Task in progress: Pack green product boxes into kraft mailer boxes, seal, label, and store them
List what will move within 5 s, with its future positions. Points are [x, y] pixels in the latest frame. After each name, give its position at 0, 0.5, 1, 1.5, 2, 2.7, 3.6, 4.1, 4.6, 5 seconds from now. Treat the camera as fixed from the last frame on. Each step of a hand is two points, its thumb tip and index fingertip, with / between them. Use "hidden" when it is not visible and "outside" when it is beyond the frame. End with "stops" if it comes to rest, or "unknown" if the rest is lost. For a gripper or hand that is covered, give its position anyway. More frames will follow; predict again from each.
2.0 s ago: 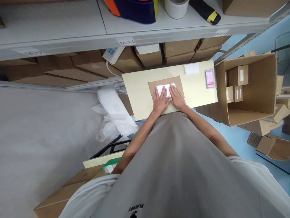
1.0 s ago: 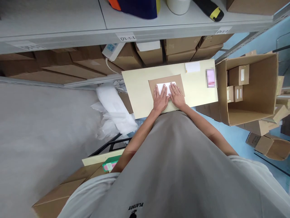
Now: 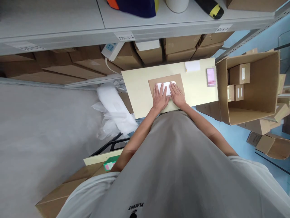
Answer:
labeled kraft mailer box: [166, 88] [166, 88] [166, 88] [166, 88] [166, 88] [166, 88] [166, 88] [178, 96] [185, 98] [263, 101]
left hand: [170, 96]/[167, 87] [171, 95]/[167, 86] [173, 99]/[164, 86] [172, 102]/[165, 87] [164, 105]/[146, 96] [168, 107]/[168, 94] [164, 103]/[157, 95] [163, 96]/[163, 94] [174, 99]/[170, 97] [245, 109]/[239, 103]
right hand: [171, 93]/[168, 85] [171, 93]/[168, 85] [172, 97]/[170, 89] [167, 95]/[166, 86] [181, 99]/[189, 89] [172, 103]/[171, 93] [180, 96]/[181, 91] [193, 93]/[192, 95] [201, 100]/[198, 103] [272, 106]/[265, 104]

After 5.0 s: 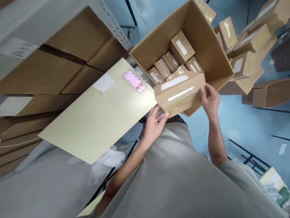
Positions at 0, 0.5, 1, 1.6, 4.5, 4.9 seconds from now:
labeled kraft mailer box: [180, 93] [195, 94] [184, 93] [183, 97] [180, 90] [170, 102]
right hand: [201, 89]/[200, 84] [202, 86]/[204, 86] [195, 91]/[198, 89] [190, 95]/[191, 93] [185, 97]/[185, 96] [174, 90]/[173, 91]

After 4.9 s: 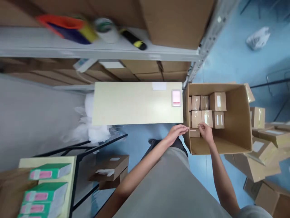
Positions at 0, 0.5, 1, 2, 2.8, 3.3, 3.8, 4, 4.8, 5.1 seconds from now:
green and pink product box: [50, 172] [50, 172] [50, 172] [46, 176] [86, 139] [115, 120] [121, 109] [114, 104] [88, 95] [86, 93]
left hand: [188, 129]/[187, 129] [38, 199]/[53, 187] outside unknown
right hand: [198, 126]/[197, 126] [79, 168]/[93, 158] [4, 208]/[14, 199] [11, 182]/[10, 183] [85, 143]/[62, 134] [118, 125]/[119, 113] [107, 119]/[115, 113] [101, 116]/[108, 114] [62, 104]/[87, 102] [58, 98]/[85, 87]

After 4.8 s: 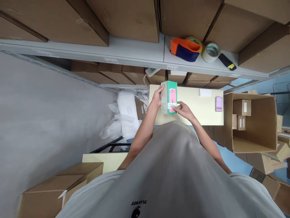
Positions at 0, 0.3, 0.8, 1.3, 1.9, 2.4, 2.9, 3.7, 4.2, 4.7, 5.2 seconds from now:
green and pink product box: [169, 97] [171, 96] [179, 96] [182, 98] [179, 96] [179, 95] [179, 97] [176, 97] [178, 99] [179, 98] [184, 105]
left hand: [165, 83]/[168, 85] [168, 82]/[166, 81] [166, 101]/[162, 102] [178, 108]/[180, 107] [180, 110]/[172, 99] [181, 108]/[168, 97] [174, 109]/[172, 107] [174, 109]/[167, 106] [175, 111]/[172, 107] [178, 111]/[170, 106] [178, 111]/[180, 111]
right hand: [170, 106]/[174, 103] [172, 102]/[176, 92] [182, 100]/[179, 94] [184, 100]/[179, 96] [181, 99]/[182, 89] [173, 99]/[186, 87] [179, 98]/[184, 89] [176, 99]/[185, 88] [179, 101]/[183, 90] unknown

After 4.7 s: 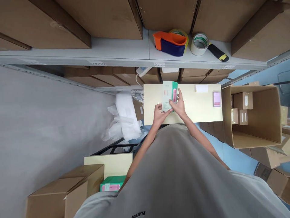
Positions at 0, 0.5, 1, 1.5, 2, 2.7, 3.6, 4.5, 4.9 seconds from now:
green and pink product box: [170, 96] [178, 104] [169, 102] [162, 94] [164, 94] [167, 94] [168, 95] [164, 97] [166, 98]
left hand: [171, 109]/[163, 105] [171, 110]/[174, 109] [165, 112]/[167, 108] [162, 107]/[157, 99] [164, 107]/[163, 103] [166, 105]/[161, 101] [168, 106]/[161, 103] [167, 107]/[160, 104] [167, 109]/[159, 105]

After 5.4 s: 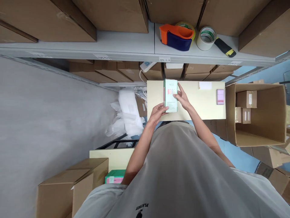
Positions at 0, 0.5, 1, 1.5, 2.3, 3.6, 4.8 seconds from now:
green and pink product box: [171, 96] [169, 95] [170, 95] [166, 103] [172, 96] [169, 96] [152, 91]
left hand: [170, 107]/[167, 104] [170, 107]/[163, 101] [159, 103]/[160, 105] [159, 90]/[164, 92] [166, 104]/[162, 103] [160, 101]/[164, 104] unknown
right hand: [171, 93]/[177, 80] [169, 88]/[173, 79] [171, 91]/[175, 83] [169, 118]/[165, 118] [179, 83]/[179, 89] [171, 87]/[171, 86] [154, 88]/[156, 83]

